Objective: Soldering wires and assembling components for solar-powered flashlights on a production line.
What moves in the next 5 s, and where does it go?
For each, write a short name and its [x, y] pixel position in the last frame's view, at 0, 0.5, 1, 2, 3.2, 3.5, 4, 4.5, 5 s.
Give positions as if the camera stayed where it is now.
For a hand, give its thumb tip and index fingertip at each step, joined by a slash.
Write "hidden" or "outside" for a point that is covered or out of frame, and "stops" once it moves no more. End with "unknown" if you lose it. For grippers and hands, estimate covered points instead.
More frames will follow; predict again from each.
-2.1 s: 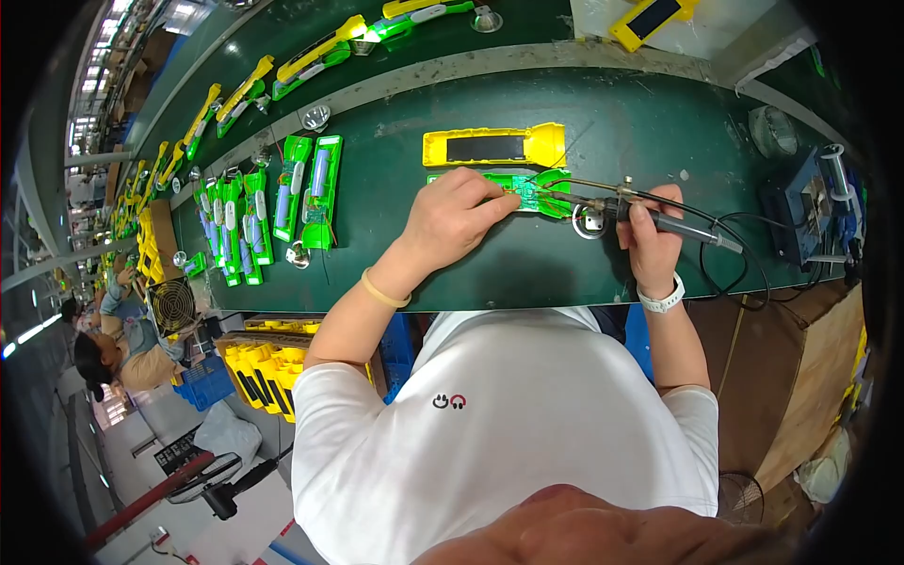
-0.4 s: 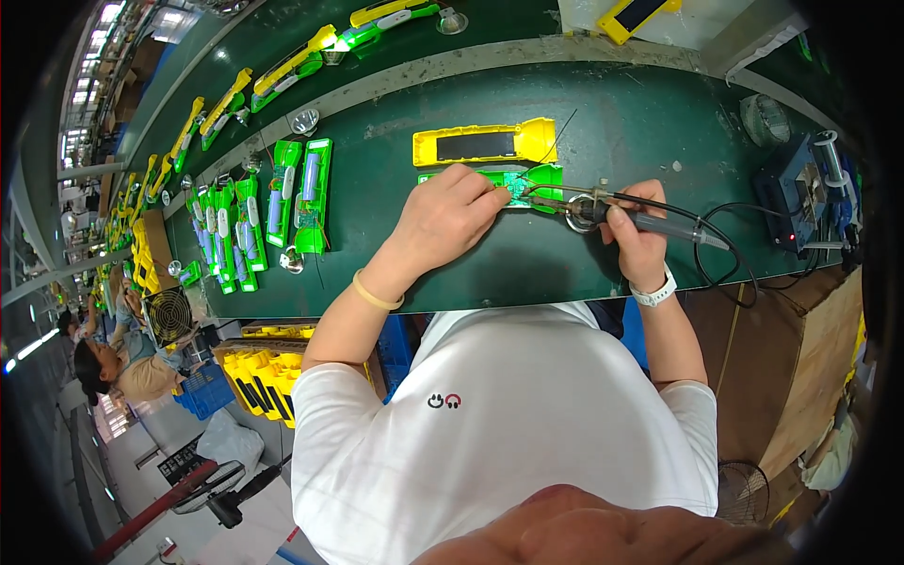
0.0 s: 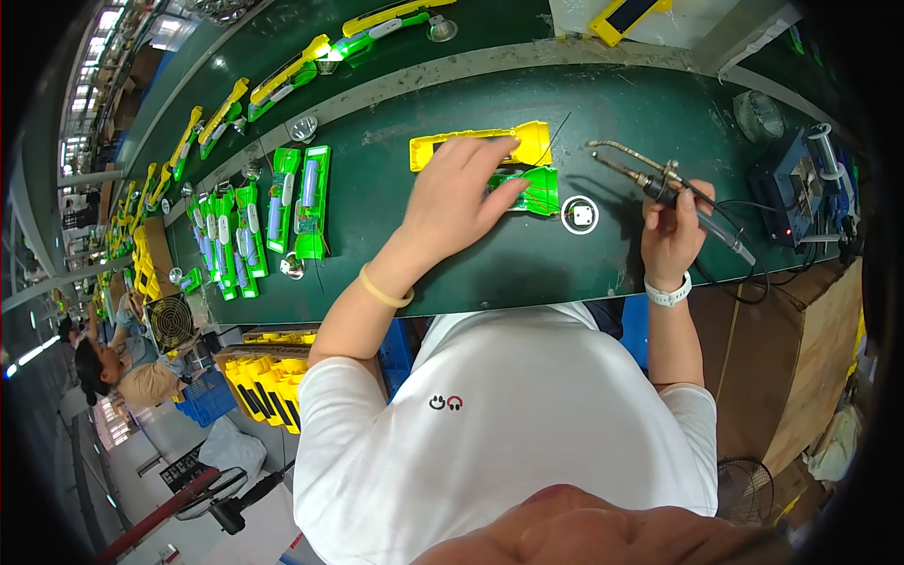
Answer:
soldering iron with solder feed tube: [675, 201] [657, 127] [614, 102] [591, 179] [598, 165] [589, 172] [621, 207] [600, 213] [634, 195]
green flashlight body with battery and reflector: [501, 191] [501, 191] [501, 191] [431, 205] [447, 215] [447, 228] stops
yellow shell with solar panel: [480, 147] [480, 147] [480, 147] [463, 171] [478, 187] stops
left hand: [515, 188]/[517, 146] [549, 181]/[542, 163] [537, 189]/[534, 178] [473, 184]/[475, 179] [495, 200]/[494, 197] [466, 195]/[457, 185] [493, 214]/[493, 207] [489, 212]/[493, 205] unknown
right hand: [685, 190]/[681, 188] [658, 117]/[652, 114] [605, 90]/[601, 89] [570, 180]/[587, 170] [590, 158]/[593, 154] [582, 161]/[585, 158] [616, 200]/[625, 195] [584, 217]/[599, 205] [625, 189]/[634, 180]

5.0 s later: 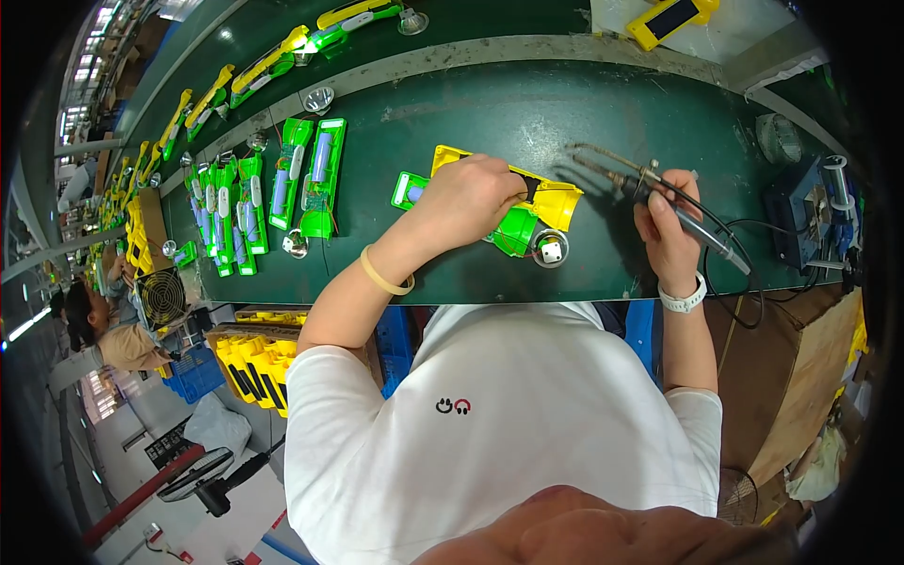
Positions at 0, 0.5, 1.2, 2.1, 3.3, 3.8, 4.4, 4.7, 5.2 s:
soldering iron with solder feed tube: [661, 202] [620, 184] [619, 183] [554, 200] [731, 67] [736, 54] [776, 164] [783, 168] [688, 235]
yellow shell with solar panel: [670, 18] [670, 18] [670, 18] [670, 18] [670, 18] [677, 21] [683, 107] [624, 126] [599, 173]
yellow shell with solar panel: outside outside outside outside outside outside [701, 74] [668, 105] [662, 101]
yellow shell with solar panel: outside outside outside outside outside outside [653, 50] [657, 59] [657, 59]
right hand: [654, 195]/[662, 187] [619, 175]/[615, 161] [611, 180]/[614, 164] [542, 197]/[561, 196] [752, 76]/[731, 50] [742, 48]/[729, 27] [780, 176]/[779, 144] [793, 173]/[785, 147] [703, 255]/[694, 215]

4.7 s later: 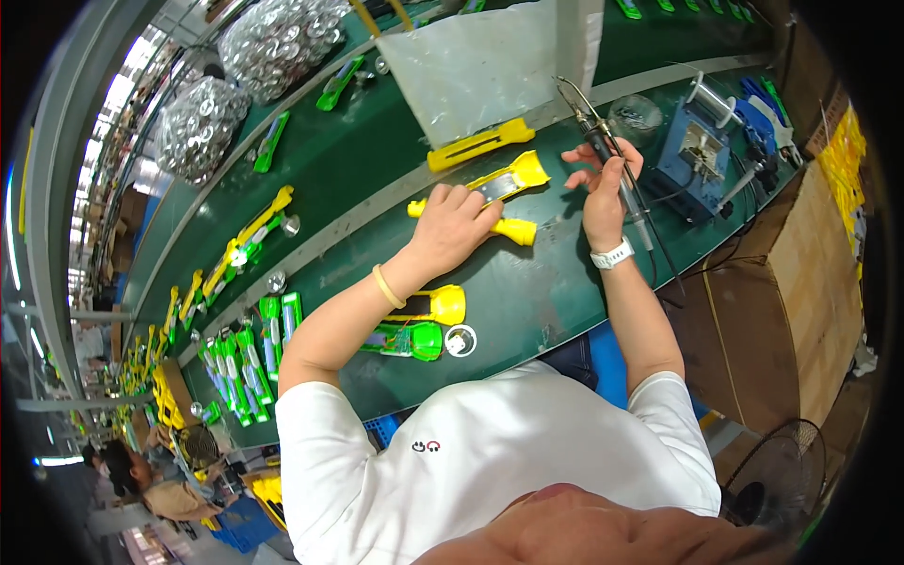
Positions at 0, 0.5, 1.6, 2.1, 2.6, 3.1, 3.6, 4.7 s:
soldering iron with solder feed tube: [610, 161] [549, 282] [530, 280] [529, 257] [565, 241] [532, 307] [527, 320] [577, 283]
green flashlight body with battery and reflector: [395, 339] [393, 340] [308, 188] [282, 212] stops
yellow shell with solar panel: [417, 305] [408, 308] [271, 189] [278, 217] stops
yellow shell with solar panel: [477, 223] [461, 275] [448, 257] [438, 259] [402, 289] stops
green flashlight body with battery and reflector: [291, 319] [291, 319] [291, 319] [359, 341] [425, 323] [426, 325] [425, 324] [416, 325]
left hand: [488, 237]/[498, 206] [375, 300]/[379, 281] [305, 232]/[308, 206] [358, 353]/[355, 324] [372, 362]/[358, 349] [417, 341]/[425, 330] [416, 345]/[430, 331] [470, 308]/[470, 301]
right hand: [616, 158]/[608, 138] [562, 291]/[553, 261] [539, 302]/[537, 266] [534, 258]/[523, 238] [581, 237]/[562, 226] [519, 306]/[529, 294] [506, 324]/[522, 311] [590, 273]/[580, 265]

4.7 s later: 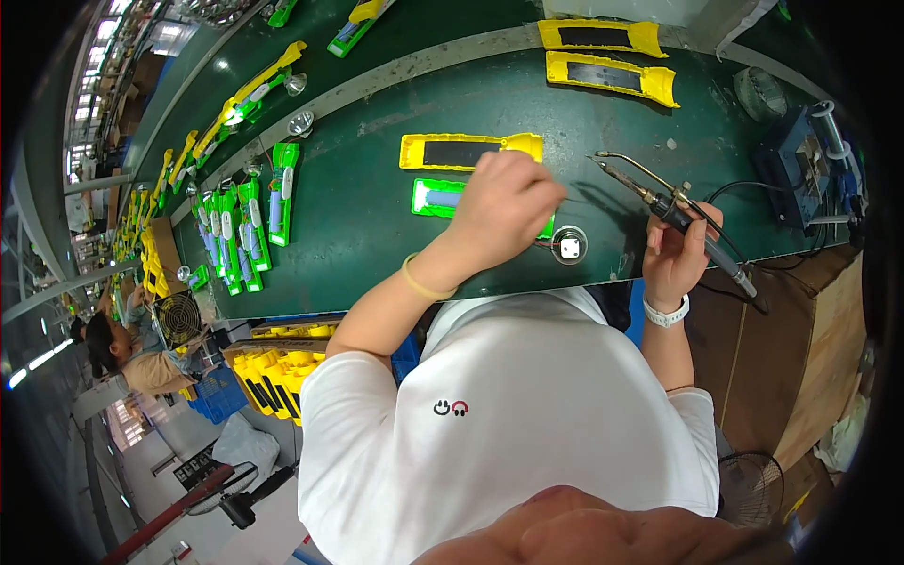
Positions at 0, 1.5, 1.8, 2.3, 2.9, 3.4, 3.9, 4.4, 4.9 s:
soldering iron with solder feed tube: [681, 223] [601, 179] [624, 184] [580, 135] [593, 135] [551, 169] [525, 172] [527, 166] [687, 104]
yellow shell with solar panel: [470, 153] [467, 161] [467, 161] [460, 164] [461, 174] [448, 158] [440, 164] [439, 163] [464, 170]
green flashlight body with battery and reflector: [480, 205] [446, 200] [446, 200] [448, 197] [447, 207] stops
left hand: [552, 203]/[558, 195] [487, 173]/[486, 168] [486, 172]/[485, 167] [485, 172]/[485, 167] [488, 192]/[478, 178] [428, 172]/[430, 165] [422, 173]/[426, 166] [422, 173]/[426, 166] [425, 169]/[427, 158]
right hand: [700, 221]/[687, 205] [578, 178]/[594, 172] [599, 176]/[613, 168] [566, 132]/[571, 119] [585, 135]/[587, 122] [534, 169]/[553, 156] [508, 174]/[524, 160] [513, 167]/[527, 153] [700, 109]/[693, 96]

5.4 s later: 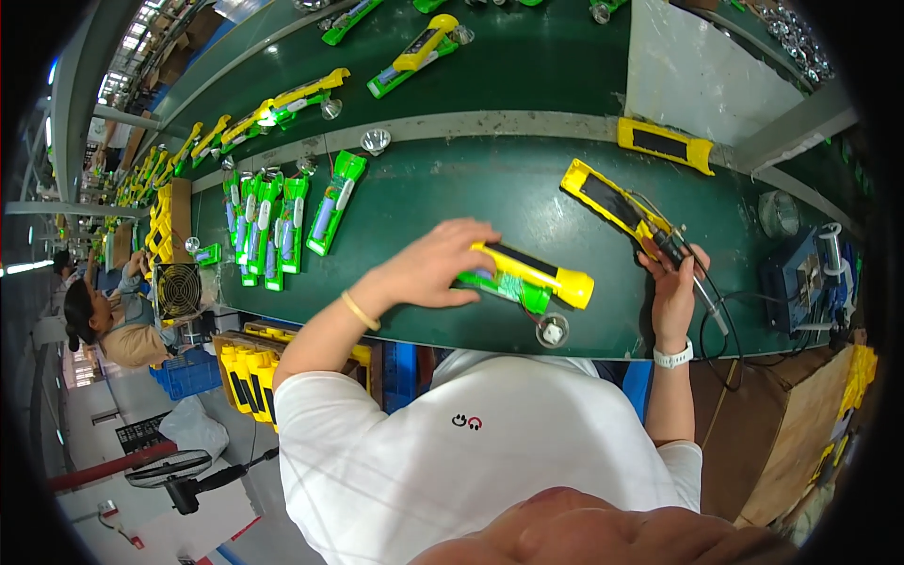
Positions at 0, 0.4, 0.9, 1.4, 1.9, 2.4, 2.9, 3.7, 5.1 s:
soldering iron with solder feed tube: [681, 260] [683, 251] [683, 251] [623, 211] [679, 296] [657, 306] [642, 311] [680, 310] [641, 246]
yellow shell with solar panel: [531, 270] [509, 55] [489, 44] stops
yellow shell with solar panel: [616, 205] [613, 196] [615, 195] [529, 204] [534, 210] [534, 210] [534, 210] [534, 210] [541, 216]
green flashlight body with battery and reflector: [497, 282] [504, 76] [499, 62] stops
green flashlight body with battery and reflector: [335, 202] [335, 202] [335, 202] [533, 254] [544, 260] [547, 257] [546, 255] [551, 261] [506, 242]
left hand: [475, 291]/[489, 266] [497, 96]/[489, 65] [382, 181]/[342, 141] [522, 290]/[539, 267] [530, 272]/[548, 254] [531, 275]/[540, 262] [531, 276]/[551, 267] [555, 257]/[559, 241] [548, 228]/[551, 224]
right hand: [691, 259]/[685, 243] [691, 257]/[687, 241] [692, 256]/[687, 238] [631, 208]/[621, 200] [683, 289]/[683, 277] [655, 301]/[661, 293] [631, 303]/[645, 298] [685, 302]/[683, 298] [629, 243]/[641, 238]

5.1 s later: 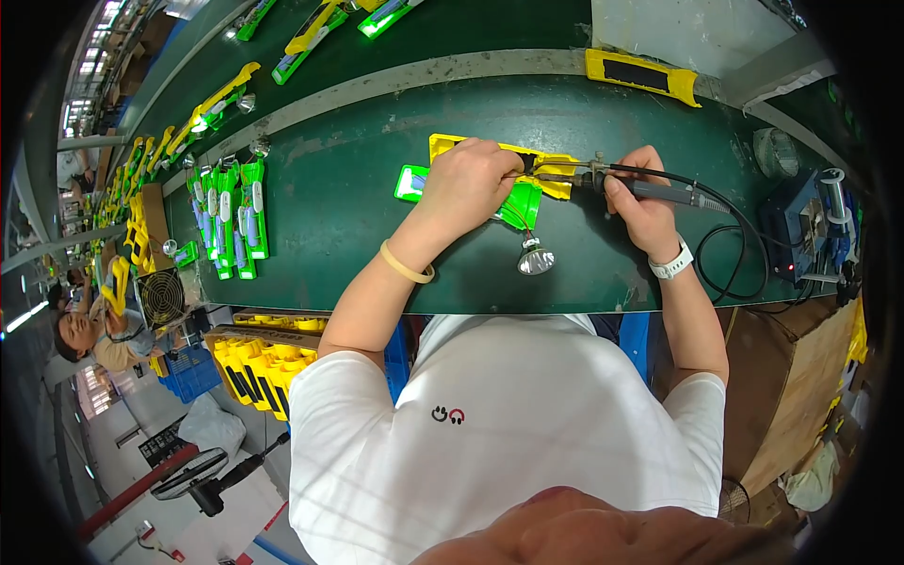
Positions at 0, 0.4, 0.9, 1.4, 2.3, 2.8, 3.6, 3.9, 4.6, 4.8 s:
soldering iron with solder feed tube: [621, 186] [651, 184] [626, 181] [625, 187] [560, 197] [576, 203] [732, 127] [719, 171] [683, 174] [682, 177]
yellow shell with solar panel: [504, 162] [503, 163] [516, 188] [522, 188] [503, 178] [513, 182] [529, 175] [530, 174] [490, 17] outside
yellow shell with solar panel: [641, 76] [641, 76] [641, 76] [641, 76] [641, 76] [641, 76] [636, 91] [624, 118] [595, 133] [593, 136]
green flashlight body with battery and reflector: [469, 195] [468, 194] [477, 210] [486, 219] [486, 219] [486, 219] [486, 219] [486, 219] [479, 32] [472, 12]
left hand: [512, 174]/[516, 170] [513, 171]/[514, 168] [525, 197]/[524, 191] [494, 207]/[485, 192] [461, 174]/[456, 175] [463, 175]/[460, 174] [483, 166]/[483, 162] [508, 163]/[505, 148] [473, 43]/[467, 15] [482, 38]/outside
right hand: [606, 183]/[620, 177] [634, 181]/[644, 171] [613, 173]/[618, 162] [616, 182]/[621, 172] [545, 198]/[567, 191] [569, 195]/[587, 187] [749, 139]/[728, 116] [734, 184]/[710, 158] [698, 183]/[684, 163] [697, 187]/[683, 167]

